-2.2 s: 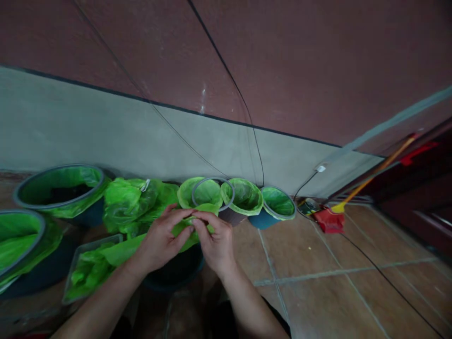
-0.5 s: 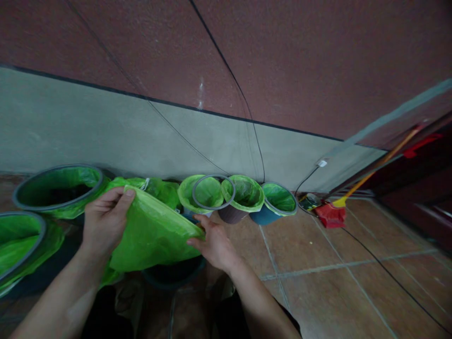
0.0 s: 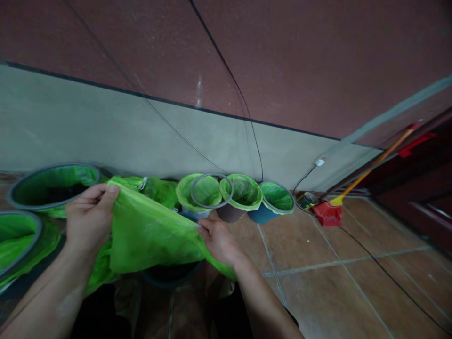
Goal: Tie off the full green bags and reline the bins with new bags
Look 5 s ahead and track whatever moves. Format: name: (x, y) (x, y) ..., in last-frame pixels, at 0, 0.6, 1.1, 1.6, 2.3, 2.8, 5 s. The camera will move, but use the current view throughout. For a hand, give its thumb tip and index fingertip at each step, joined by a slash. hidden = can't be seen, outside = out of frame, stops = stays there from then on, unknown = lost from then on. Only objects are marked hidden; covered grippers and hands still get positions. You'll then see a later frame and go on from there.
green plastic bin bag: (152, 234) (146, 225) (160, 238) (132, 233) (169, 239) (174, 240) (185, 259)
left hand: (119, 187)/(118, 189) (186, 224)/(196, 209) (173, 211)/(174, 215) (194, 224)/(200, 206) (177, 215)/(177, 216) (179, 218)/(180, 221) (146, 231)/(149, 235)
right hand: (199, 229)/(195, 237) (196, 235)/(192, 223) (216, 226)/(211, 229) (206, 223)/(199, 224) (212, 217)/(214, 201) (216, 210)/(216, 220) (218, 213)/(215, 220)

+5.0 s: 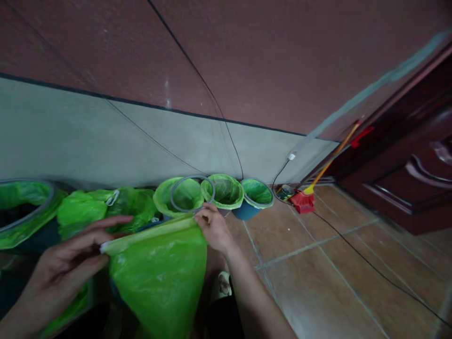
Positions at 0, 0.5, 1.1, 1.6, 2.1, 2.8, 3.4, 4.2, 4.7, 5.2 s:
green plastic bin bag: (161, 273) (146, 285) (160, 264) (179, 258) (222, 235) (170, 220) (156, 214) (150, 239) (151, 208) (198, 225)
right hand: (196, 218)/(194, 225) (184, 229)/(189, 238) (196, 211)/(196, 217) (178, 233)/(170, 225) (162, 261)/(171, 224) (207, 236)/(199, 222) (222, 213)/(215, 212) (206, 238)/(211, 212) (156, 271)/(164, 230) (176, 238)/(169, 224)

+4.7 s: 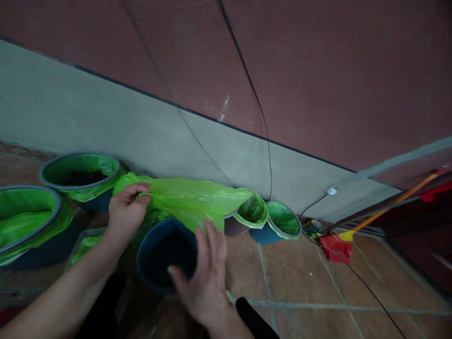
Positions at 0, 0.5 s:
green plastic bin bag: (192, 202) (228, 231)
left hand: (150, 196)/(148, 194) (179, 223)/(178, 226)
right hand: (188, 259)/(205, 225) (205, 236)/(201, 221)

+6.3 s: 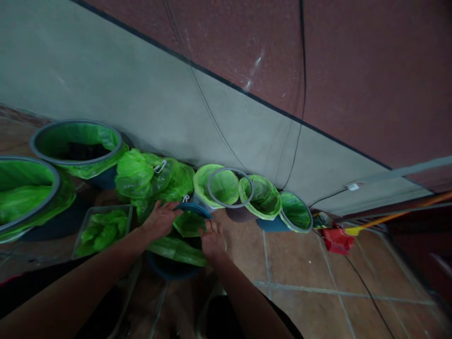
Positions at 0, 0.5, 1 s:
left hand: (168, 221)/(181, 214) (173, 207)/(175, 205) (182, 211)/(182, 216)
right hand: (204, 236)/(200, 232) (210, 220)/(207, 223) (212, 219)/(210, 219)

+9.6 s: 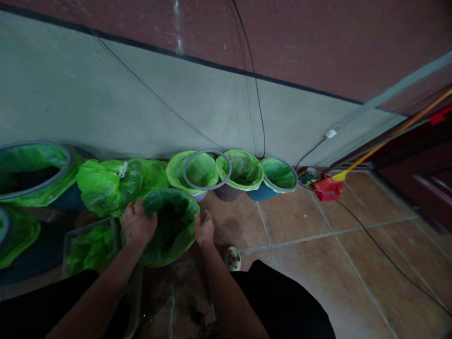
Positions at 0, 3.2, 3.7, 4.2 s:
left hand: (156, 212)/(143, 201) (174, 243)/(179, 242) (192, 222)/(194, 225) (186, 217)/(188, 218)
right hand: (197, 216)/(204, 211) (191, 240)/(192, 244) (197, 223)/(194, 224) (203, 221)/(203, 220)

